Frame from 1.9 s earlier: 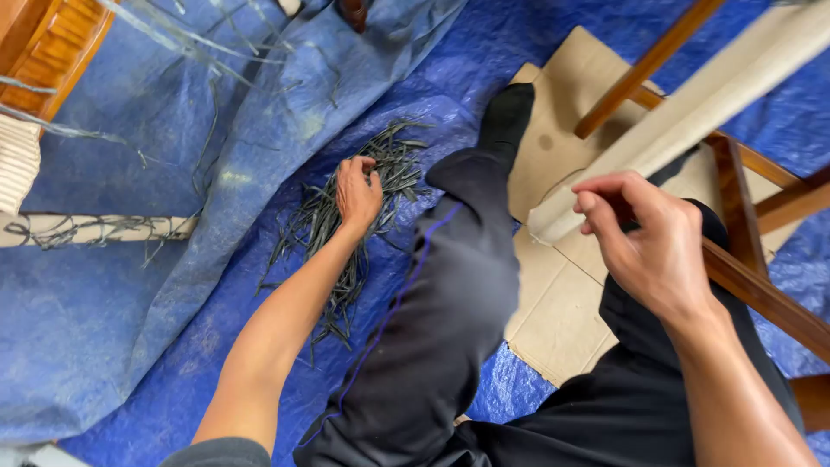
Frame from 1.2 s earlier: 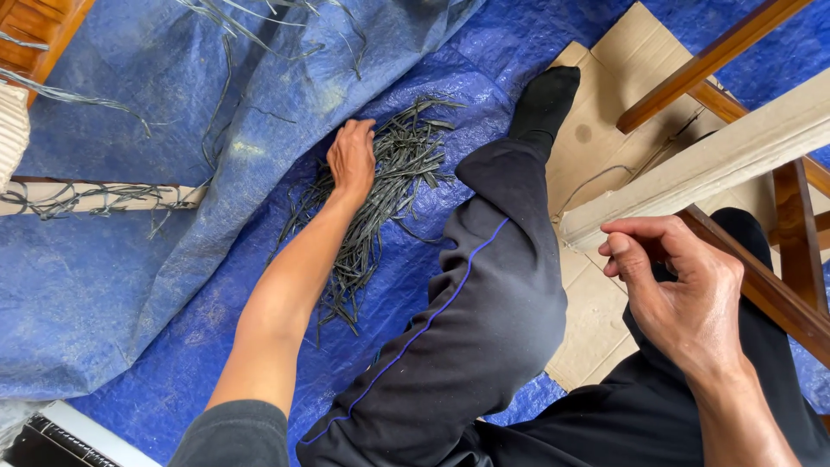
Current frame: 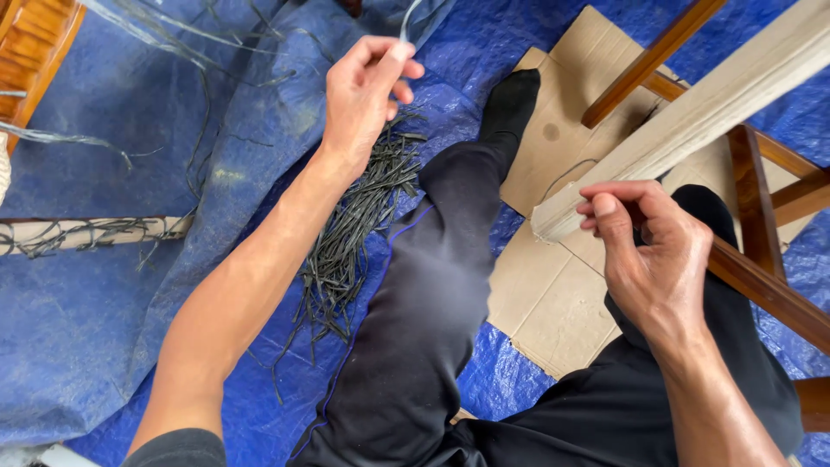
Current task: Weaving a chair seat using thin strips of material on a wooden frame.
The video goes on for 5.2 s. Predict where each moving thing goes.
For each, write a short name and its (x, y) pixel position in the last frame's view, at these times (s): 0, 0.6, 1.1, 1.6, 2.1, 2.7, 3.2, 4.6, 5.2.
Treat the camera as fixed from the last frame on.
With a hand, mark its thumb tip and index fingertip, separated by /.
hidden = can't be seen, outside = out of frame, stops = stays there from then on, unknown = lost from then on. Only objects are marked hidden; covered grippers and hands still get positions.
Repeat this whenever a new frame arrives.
grey-green plastic twine strip: (406, 29) outside outside (815, 77) (792, 37) outside outside outside outside
left hand: (403, 48)/(410, 54) (752, 196)/(730, 196) (763, 30)/(748, 57) (781, 12)/outside outside outside outside outside outside
right hand: (599, 194)/(589, 189) (818, 178)/(786, 178) (795, 88)/(787, 74) (815, 81)/(803, 59) outside outside outside (824, 59)/outside (813, 71)/(812, 62)

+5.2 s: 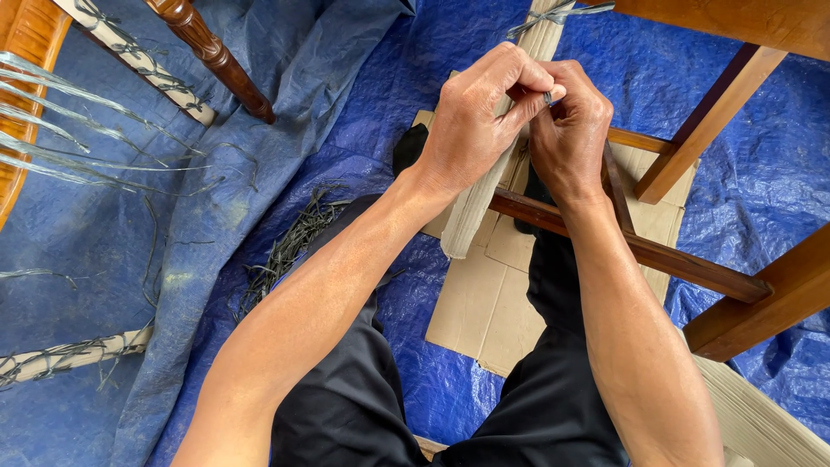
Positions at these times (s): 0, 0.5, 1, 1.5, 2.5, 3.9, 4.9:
grey-green plastic twine strip: (547, 97) (540, 74) (531, 70) (548, 64) (534, 73) (545, 74) (533, 69)
left hand: (554, 95)/(545, 93) (516, 72)/(517, 68) (525, 77)/(528, 59) (517, 55)/(523, 63) (525, 57)/(504, 74) (495, 41)/(505, 53) (493, 56)/(498, 71)
right hand: (528, 78)/(526, 73) (529, 78)/(534, 78) (538, 72)/(541, 65) (546, 66)/(541, 75) (536, 79)/(541, 68) (551, 86)/(554, 76) (553, 67)/(552, 72)

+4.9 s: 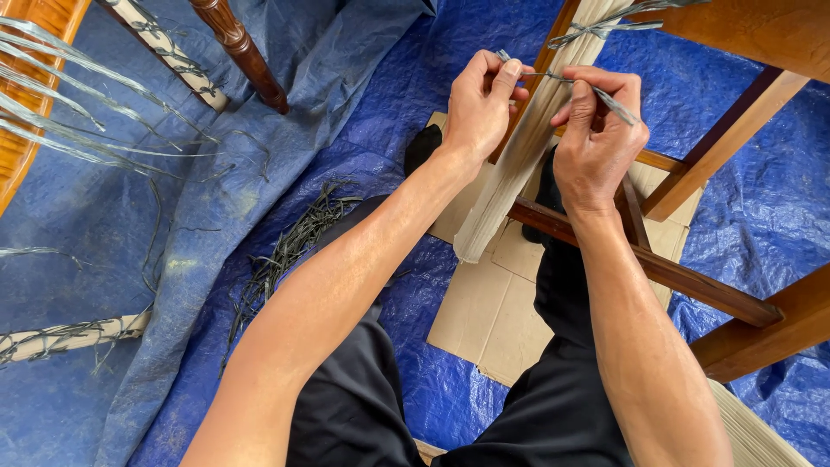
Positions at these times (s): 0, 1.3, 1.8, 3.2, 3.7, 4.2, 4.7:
left hand: (517, 62)/(521, 77) (538, 79)/(543, 43) (539, 65)/(536, 69) (557, 72)/(544, 81) (553, 68)/(554, 77) (536, 54)/(538, 63) (532, 54)/(535, 59)
right hand: (580, 77)/(578, 82) (554, 76)/(555, 71) (562, 68)/(555, 70) (571, 84)/(574, 84) (563, 90)/(568, 86) (563, 91)/(579, 102) (564, 105)/(577, 101)

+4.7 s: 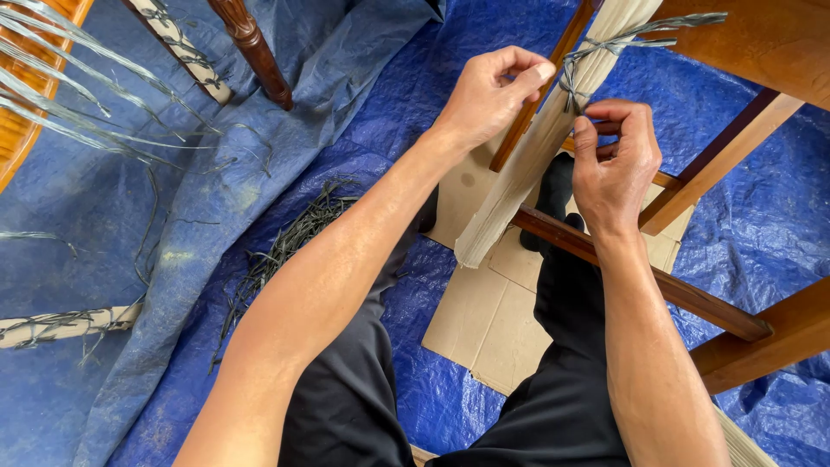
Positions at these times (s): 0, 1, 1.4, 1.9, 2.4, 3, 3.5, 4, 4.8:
grey-green plastic twine strip: hidden hidden hidden (318, 105) (663, 76) (583, 100) (537, 114) (556, 147) (568, 157)
left hand: (550, 67)/(552, 72) (311, 234)/(307, 220) (322, 228)/(303, 220) (324, 149)/(333, 134) (504, 90)/(519, 73) (548, 114)/(557, 130) (523, 102)/(527, 104) (551, 144)/(550, 137) (552, 168)/(562, 154)
right hand: (579, 117)/(592, 115) (494, 153)/(495, 151) (489, 141)/(494, 146) (483, 147)/(485, 136) (739, 120)/(680, 145) (563, 159)/(559, 136) (603, 158)/(595, 163) (575, 174)/(588, 187) (569, 165)/(574, 170)

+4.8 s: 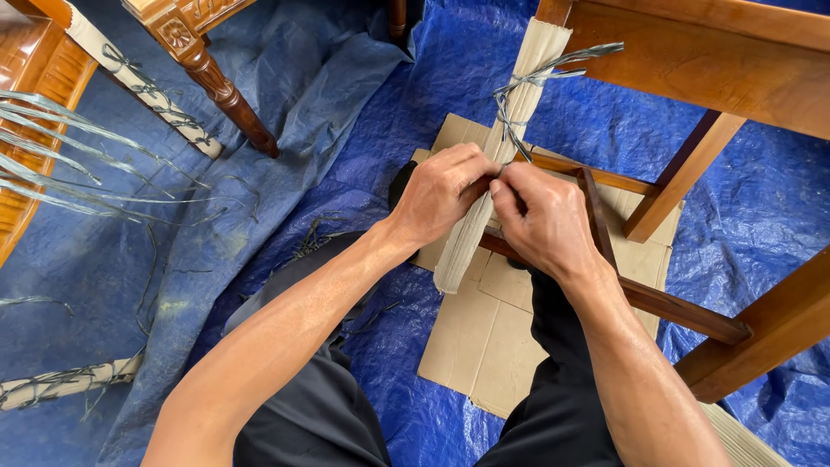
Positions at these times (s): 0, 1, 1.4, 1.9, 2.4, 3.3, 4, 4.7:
left hand: (489, 182)/(494, 167) (498, 199)/(498, 191) (491, 138)/(497, 130) (491, 162)/(487, 159) (500, 154)/(506, 168) (469, 134)/(478, 143) (465, 136)/(469, 149) (464, 139)/(470, 152)
right hand: (499, 178)/(506, 182) (502, 174)/(496, 156) (498, 169)/(493, 161) (503, 169)/(509, 159) (501, 171)/(508, 166) (528, 177)/(540, 181) (526, 163)/(534, 163) (527, 165)/(535, 163)

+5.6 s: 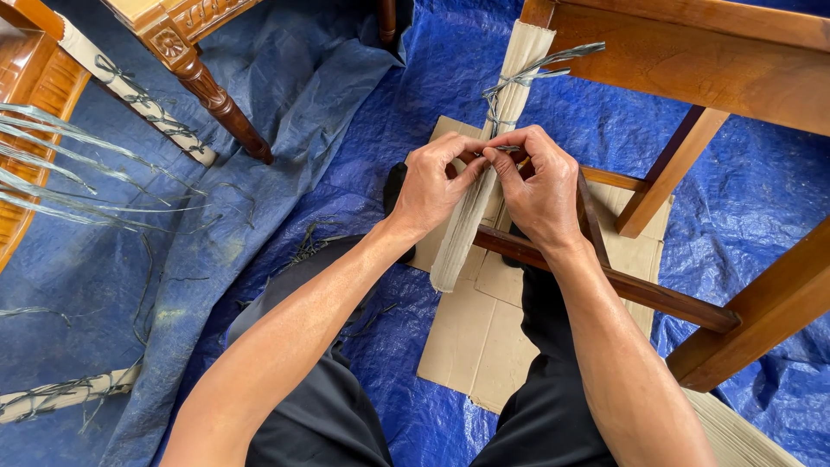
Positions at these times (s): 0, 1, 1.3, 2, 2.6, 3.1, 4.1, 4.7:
grey-green plastic twine strip: (493, 150) (479, 153) (475, 157) (474, 154) (483, 157) (479, 154) (483, 164) (497, 158)
left hand: (487, 163)/(488, 146) (457, 135)/(458, 136) (454, 140)/(453, 147) (470, 121)/(467, 115) (479, 173)/(473, 170) (478, 161)/(480, 152) (485, 157)/(485, 152) (487, 160)/(483, 157)

